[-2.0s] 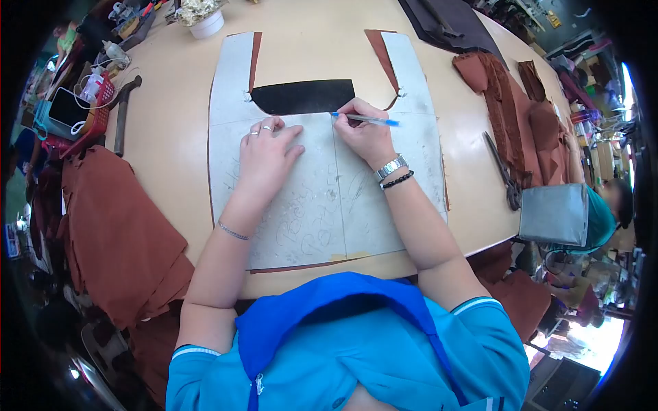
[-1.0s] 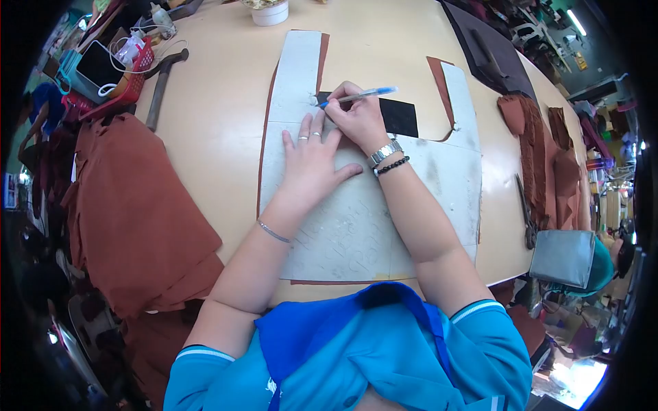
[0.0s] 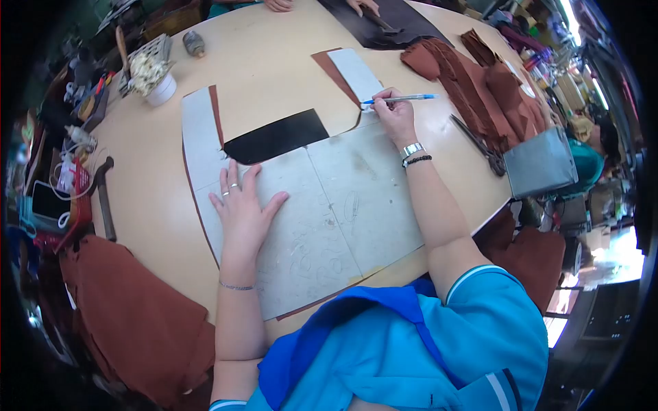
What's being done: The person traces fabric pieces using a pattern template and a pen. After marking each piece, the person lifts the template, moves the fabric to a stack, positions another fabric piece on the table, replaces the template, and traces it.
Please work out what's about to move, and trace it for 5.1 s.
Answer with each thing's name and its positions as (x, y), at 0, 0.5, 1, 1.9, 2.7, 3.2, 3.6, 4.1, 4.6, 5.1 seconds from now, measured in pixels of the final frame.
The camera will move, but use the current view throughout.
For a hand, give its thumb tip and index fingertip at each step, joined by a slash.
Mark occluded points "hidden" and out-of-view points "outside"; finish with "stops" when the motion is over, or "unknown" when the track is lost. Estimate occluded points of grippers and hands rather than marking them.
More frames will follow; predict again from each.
blue ballpoint pen: (398, 99) (392, 104) (402, 103) (465, 203) (481, 175) (411, 194) (411, 196) (411, 200) (414, 196) (410, 239)
pale gray U-shaped pattern template: (324, 206) (324, 206) (324, 206) (327, 214) (430, 108) (441, 106) stops
rust-brown fabric piece: (324, 206) (324, 206) (324, 206) (324, 206) (305, 217) outside outside stops
rust-brown fabric piece: (139, 313) (139, 313) (139, 313) (139, 313) (139, 313) (139, 313) (139, 313) (127, 321) (115, 301) (275, 251)
right hand: (374, 98)/(373, 97) (370, 109)/(371, 111) (379, 99)/(376, 99) (441, 192)/(440, 170) (475, 153)/(490, 137) (392, 191)/(390, 172) (392, 191)/(390, 172) (394, 195)/(392, 176) (402, 182)/(400, 163) (378, 245)/(387, 221)

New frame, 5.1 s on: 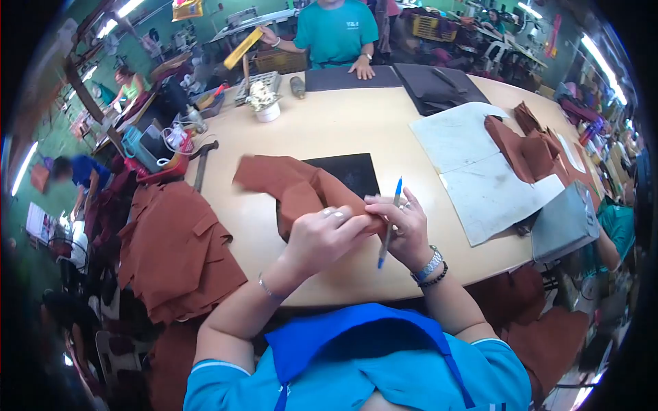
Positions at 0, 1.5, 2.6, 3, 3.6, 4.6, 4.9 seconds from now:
blue ballpoint pen: (390, 223) (456, 126) hidden hidden (504, 109) (447, 212) (445, 210)
pale gray U-shaped pattern template: (475, 167) (475, 167) (475, 167) (475, 156) (374, 146) (355, 221) (354, 218)
rust-brown fabric piece: (306, 193) (346, 99) (353, 222) stops
left hand: (359, 229)/(363, 223) (255, 133)/(263, 116) (290, 277)/(291, 268) (294, 274)/(286, 272) (284, 174)/(308, 174) (278, 226)/(263, 213) (278, 226)/(265, 212)
right hand: (370, 223)/(373, 201) (446, 107)/(439, 94) (509, 218)/(517, 220) (515, 169)/(516, 163) (452, 83)/(435, 79) (428, 208)/(439, 197) (426, 208)/(437, 197)

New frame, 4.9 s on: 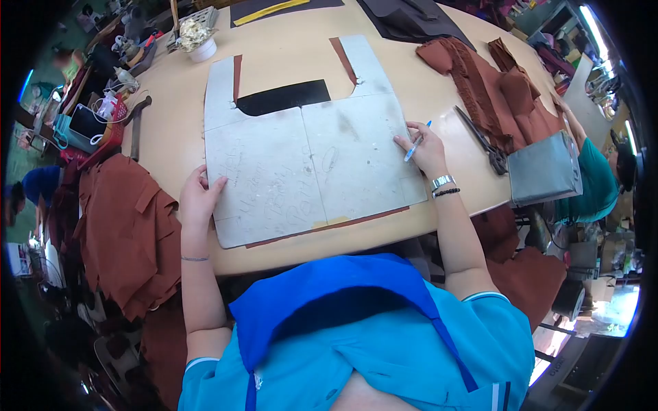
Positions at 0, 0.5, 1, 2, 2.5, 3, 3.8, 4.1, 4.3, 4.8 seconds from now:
blue ballpoint pen: (417, 143) (420, 140) (421, 149) (436, 143) (434, 125) (329, 99) (330, 96) (279, 91) (257, 93) (256, 96)
left hand: (224, 180)/(207, 166) (222, 181)/(205, 167) (222, 182)/(206, 166) (261, 139)/(253, 118) (292, 130)/(287, 110) (291, 134)/(287, 114) (271, 148)/(257, 125) (274, 150)/(254, 123) stops
right hand: (395, 141)/(407, 128) (402, 136)/(409, 128) (405, 139)/(412, 126) (421, 125)/(421, 123) (435, 107)/(415, 103) (308, 103)/(310, 102) (309, 99)/(310, 97) (258, 99)/(259, 99) (241, 103)/(243, 103) (239, 109)/(241, 107)

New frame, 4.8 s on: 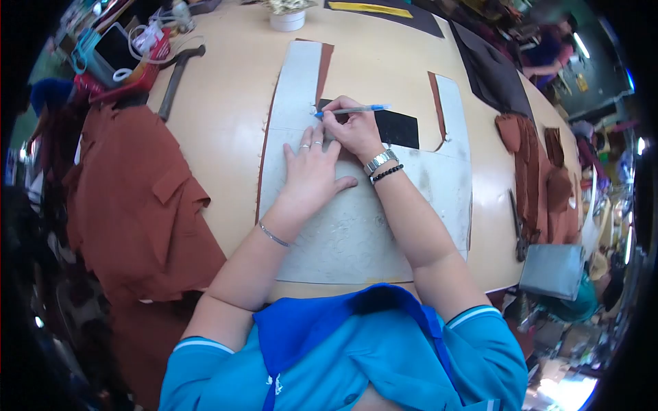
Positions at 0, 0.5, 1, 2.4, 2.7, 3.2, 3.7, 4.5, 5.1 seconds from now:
blue ballpoint pen: (351, 110) (469, 142) (470, 148) (498, 261) (540, 288) (482, 240) (454, 231) (454, 235) (425, 278)
pale gray U-shaped pattern template: (368, 206) (368, 206) (368, 206) (396, 220) (501, 182) (526, 208) stops
rust-brown fabric piece: (368, 206) (368, 206) (368, 206) (368, 206) (368, 206) (327, 217) (133, 343) (181, 398) (181, 398)
rust-brown fabric piece: (136, 200) (136, 200) (136, 200) (136, 200) (136, 200) (136, 200) (136, 200) (119, 199) (339, 217)
left hand: (349, 183)/(334, 135) (353, 182)/(341, 141) (354, 183)/(342, 142) (319, 182)/(280, 144) (298, 176)/(257, 151) (217, 156)/(211, 151) (117, 388)/(113, 387) (144, 227)/(140, 225) (404, 288)/(410, 284)
right hand: (326, 116)/(327, 114) (451, 133)/(451, 133) (455, 144)/(454, 144) (491, 240)/(497, 230) (548, 259)/(549, 249) (476, 225)/(489, 208) (441, 222)/(448, 203) (442, 227)/(451, 208) (411, 273)/(411, 264)

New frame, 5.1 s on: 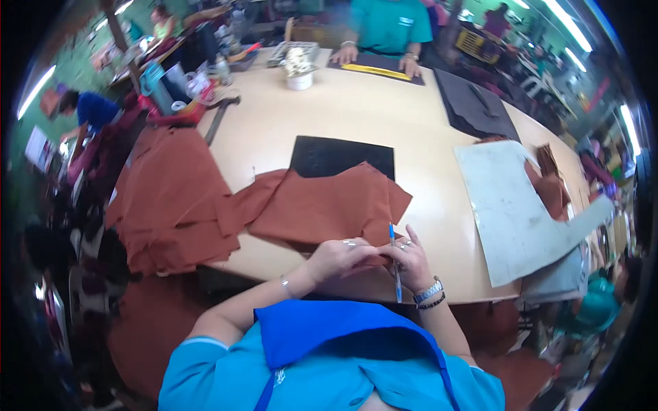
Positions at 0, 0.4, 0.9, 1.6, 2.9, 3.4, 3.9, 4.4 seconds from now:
blue ballpoint pen: (396, 262) (415, 260) (522, 272) (497, 86) hidden hidden (515, 245) (458, 251)
pale gray U-shaped pattern template: (511, 216) (511, 216) (511, 216) (511, 216) (508, 210) (520, 156) (375, 214) (363, 222)
rust-brown fabric piece: (324, 211) (331, 219) (336, 262) (389, 51) (353, 221) (360, 220) stops
left hand: (372, 262)/(376, 256) (316, 252)/(318, 251) (233, 230)/(241, 209) (309, 32)/(306, 25) (294, 264)/(293, 258) (303, 228)/(309, 221) (285, 207)/(285, 191) (276, 209)/(273, 192)
right hand: (384, 259)/(380, 247) (401, 261)/(400, 250) (484, 295)/(486, 263) (486, 75)/(492, 63) (523, 266)/(522, 265) (577, 181)/(567, 167) (490, 223)/(485, 206) (438, 245)/(453, 233)

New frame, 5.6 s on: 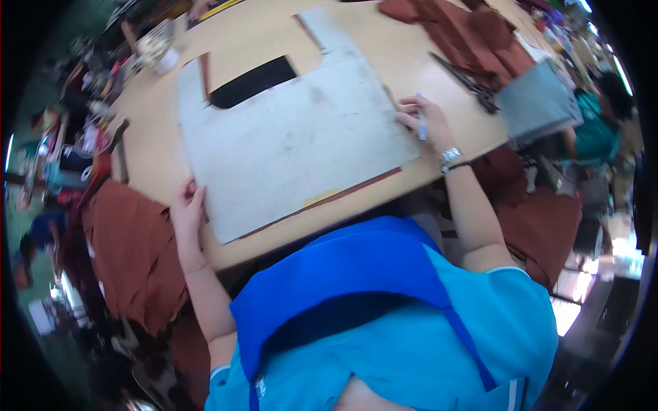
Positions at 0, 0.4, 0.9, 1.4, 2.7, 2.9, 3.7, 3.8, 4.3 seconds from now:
blue ballpoint pen: (422, 118) (425, 119) (426, 113) (355, 89) (256, 71) (230, 80) (241, 68) (269, 56) (355, 46)
left hand: (203, 187)/(197, 176) (204, 187)/(195, 177) (204, 177)/(193, 168) (267, 114)/(259, 93) (246, 133)/(226, 118) stops
right hand: (399, 115)/(402, 104) (398, 116)/(401, 104) (403, 104)/(402, 98) (333, 86)/(330, 78) (238, 82)/(239, 81) (215, 93)/(217, 92) (225, 80)/(225, 79) (250, 62)/(251, 60) (336, 49)/(339, 51)

